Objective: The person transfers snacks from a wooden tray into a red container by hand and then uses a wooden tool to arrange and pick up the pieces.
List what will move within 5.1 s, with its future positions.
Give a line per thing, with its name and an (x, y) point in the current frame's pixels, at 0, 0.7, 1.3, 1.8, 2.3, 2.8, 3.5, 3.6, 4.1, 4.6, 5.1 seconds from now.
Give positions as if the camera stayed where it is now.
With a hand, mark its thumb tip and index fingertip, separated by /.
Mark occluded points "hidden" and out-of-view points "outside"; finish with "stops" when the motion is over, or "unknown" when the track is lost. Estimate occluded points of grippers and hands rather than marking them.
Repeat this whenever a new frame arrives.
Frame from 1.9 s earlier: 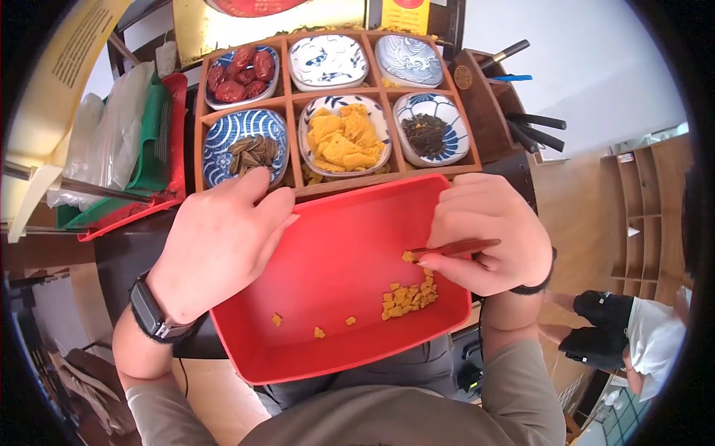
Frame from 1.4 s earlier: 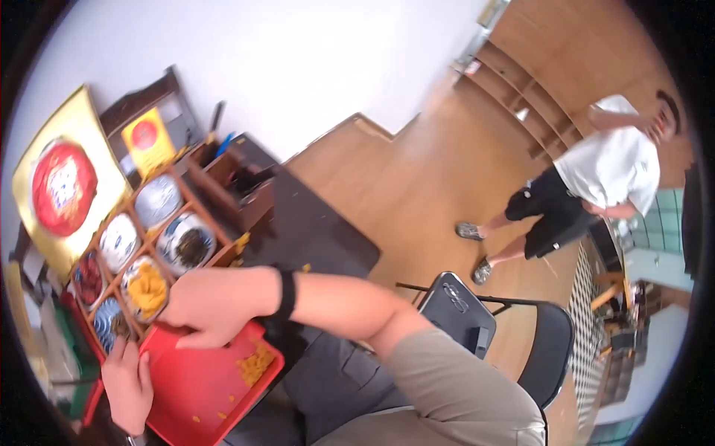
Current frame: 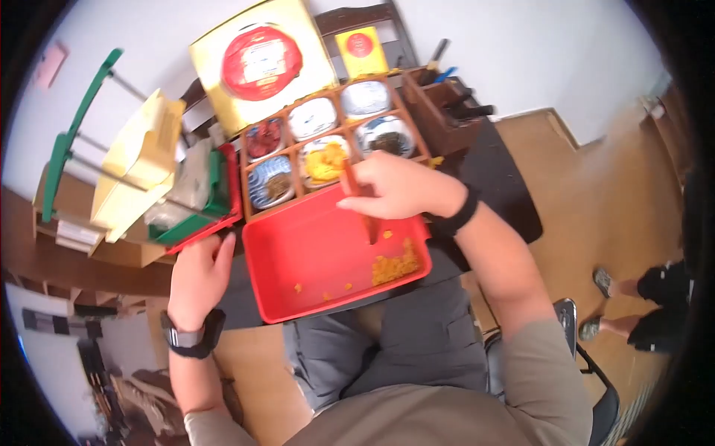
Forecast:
reddish-brown wooden tongs: (360, 203) (362, 202) (360, 197) (359, 194) (359, 195) (359, 192) (364, 172) (364, 178) (361, 177) (374, 197) (370, 204)
small yellow snack piece: hidden (370, 241) (366, 243) (362, 242) (361, 245) (358, 243) (353, 227) (354, 229) (357, 223) (365, 228) (365, 228)
left hand: (233, 237)/(220, 261) (195, 208)/(190, 245) (243, 233)/(227, 250) (250, 234)/(238, 246) (246, 229)/(236, 243) (255, 266)/(245, 285) (249, 266)/(241, 285) (250, 266)/(241, 285) (252, 265)/(248, 283) (223, 269)/(218, 285) (187, 250)/(185, 280)
right hand: (344, 204)/(364, 198) (347, 206)/(357, 201) (343, 200)/(359, 197) (341, 195)/(356, 194) (342, 198)/(359, 197) (340, 198)/(353, 195) (347, 174)/(361, 179) (347, 182)/(361, 184) (346, 179)/(351, 175) (360, 202)/(365, 203) (355, 210)/(358, 210)

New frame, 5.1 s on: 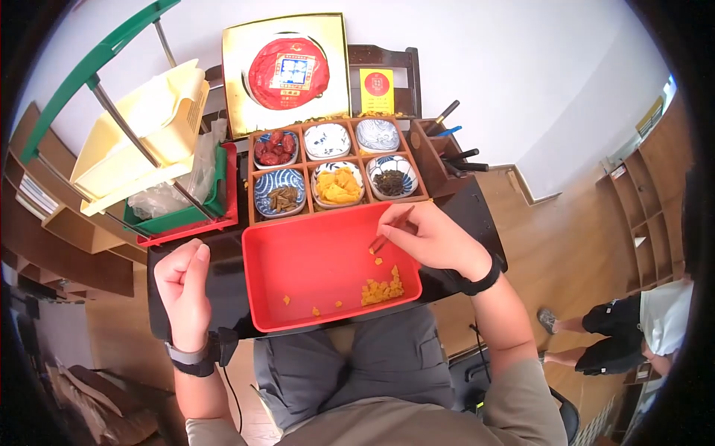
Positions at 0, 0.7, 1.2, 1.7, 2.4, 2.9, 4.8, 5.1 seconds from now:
reddish-brown wooden tongs: (392, 229) (386, 221) (407, 173) (420, 187) (406, 189) (407, 189) (387, 227) (403, 207)
small yellow snack piece: (371, 251) (359, 250) (358, 260) stops
left hand: (203, 245)/(192, 278) (246, 236)/(220, 255) (260, 209)/(238, 220) (279, 216)/(250, 224) (268, 221)/(240, 236) (267, 219)/(243, 235) unknown
right hand: (380, 232)/(379, 233) (381, 221)/(381, 220) (398, 161)/(400, 165) (410, 172)/(414, 180) (396, 174)/(397, 185) (399, 172)/(398, 183) (370, 228)/(375, 233) (383, 205)/(388, 208)

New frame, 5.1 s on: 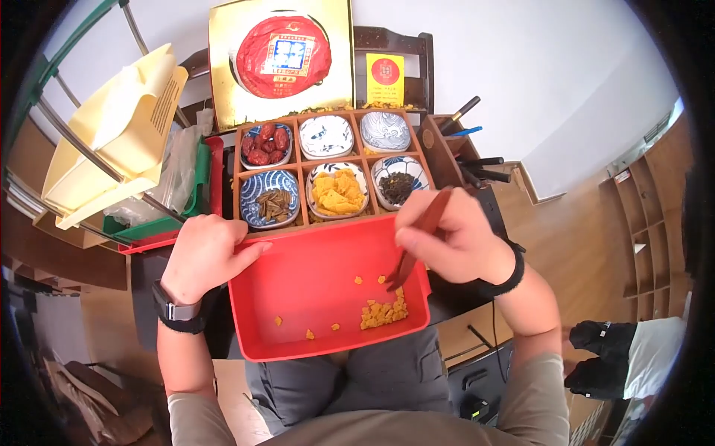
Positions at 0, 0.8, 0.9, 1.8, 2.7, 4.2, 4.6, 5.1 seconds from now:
reddish-brown wooden tongs: (420, 239) (427, 215) (426, 216) (429, 215) (418, 218) (423, 219) (437, 207) (309, 286)
left hand: (261, 246)/(229, 248) (265, 247)/(228, 251) (265, 247)/(228, 251) (265, 246)/(228, 250) (264, 245)/(228, 251) (277, 236)/(274, 224) (272, 213)/(258, 216) (269, 203)/(245, 227)
right hand: (396, 236)/(402, 239) (422, 195)/(416, 210) (421, 195)/(415, 210) (422, 195)/(417, 210) (406, 205)/(407, 214) (414, 204)/(412, 215) (424, 191)/(424, 201) (339, 313)/(307, 286)

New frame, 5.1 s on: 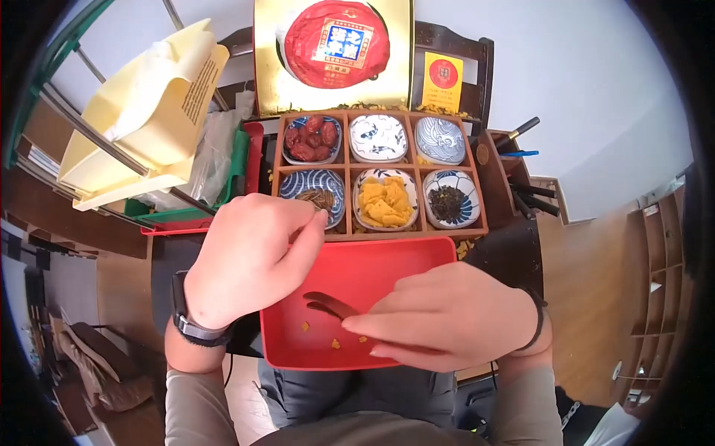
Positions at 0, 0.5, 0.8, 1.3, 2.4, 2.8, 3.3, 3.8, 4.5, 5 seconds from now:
reddish-brown wooden tongs: (355, 318) (503, 302) (467, 282) (453, 295) (424, 312) (422, 311) (427, 308) (427, 304) (428, 303) (444, 292)
small yellow snack piece: (394, 295) (394, 295) (394, 295) (394, 295) (392, 294) (391, 293) (395, 295) (396, 294) (399, 294) (391, 280)
left hand: (318, 218)/(288, 241) (313, 240)/(298, 234) (305, 247)/(298, 227) (307, 251)/(299, 238) stops
right hand: (382, 347)/(355, 320) (478, 299)/(491, 291) (443, 285)/(462, 280) (430, 301)/(432, 288) (418, 326)/(435, 310) (421, 323)/(426, 308) (424, 318)/(428, 306) (424, 312)/(427, 299) (425, 312)/(431, 301) (444, 304)/(443, 291)

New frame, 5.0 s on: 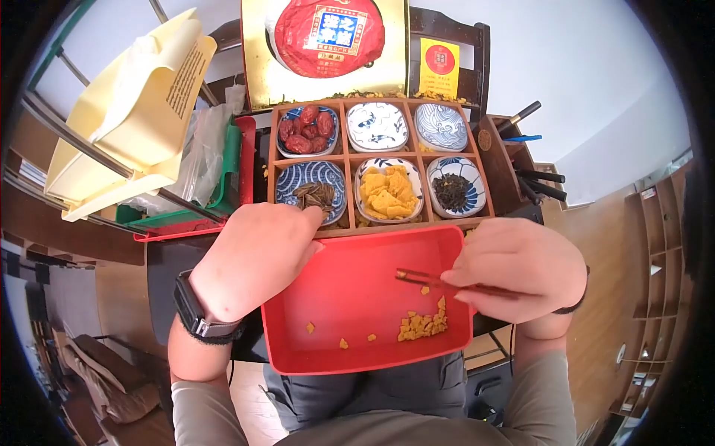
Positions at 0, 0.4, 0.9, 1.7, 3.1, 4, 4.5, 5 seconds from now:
reddish-brown wooden tongs: (460, 285) (474, 228) (459, 209) (470, 226) (468, 298) stops
small yellow snack piece: (400, 274) (412, 205) (406, 191) hidden hidden hidden hidden hidden
right hand: (460, 298)/(459, 285) (469, 236)/(469, 220) (453, 215)/(457, 204) (464, 237)/(463, 216) (456, 299)/(456, 294) (455, 296)/(458, 292) (454, 301)/(461, 296) (454, 300)/(464, 298)

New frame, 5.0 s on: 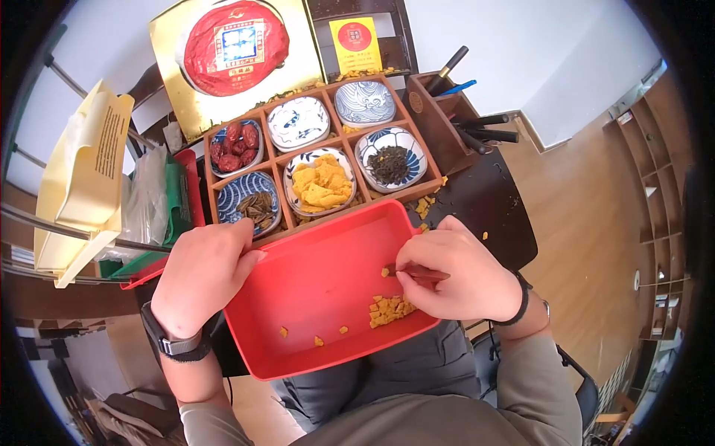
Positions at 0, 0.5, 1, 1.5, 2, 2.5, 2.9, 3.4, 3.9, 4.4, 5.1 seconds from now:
reddish-brown wooden tongs: (420, 272) (419, 271) (433, 272) (415, 184) (375, 173) (382, 181) (381, 187) (421, 234) (428, 288) (425, 298) (427, 293)
small yellow snack piece: (385, 272) (385, 274) (381, 276) (344, 207) (325, 196) hidden hidden hidden hidden hidden hidden
left hand: (256, 255)/(238, 250) (257, 256)/(238, 250) (256, 258)/(239, 249) (257, 257)/(238, 249) (257, 256)/(238, 248) (256, 257)/(239, 248) (256, 256)/(239, 247) (258, 256)/(239, 249) (253, 256)/(238, 249) (332, 437)/(275, 392) (296, 400)/(270, 398)
right hand: (405, 278)/(413, 275) (402, 278)/(412, 275) (418, 276)/(420, 275) (386, 193)/(396, 192) (356, 182)/(359, 179) (364, 191)/(363, 185) (365, 195)/(358, 188) (406, 233)/(396, 227) (412, 293)/(406, 285) (412, 305)/(408, 297) (416, 301)/(411, 289)

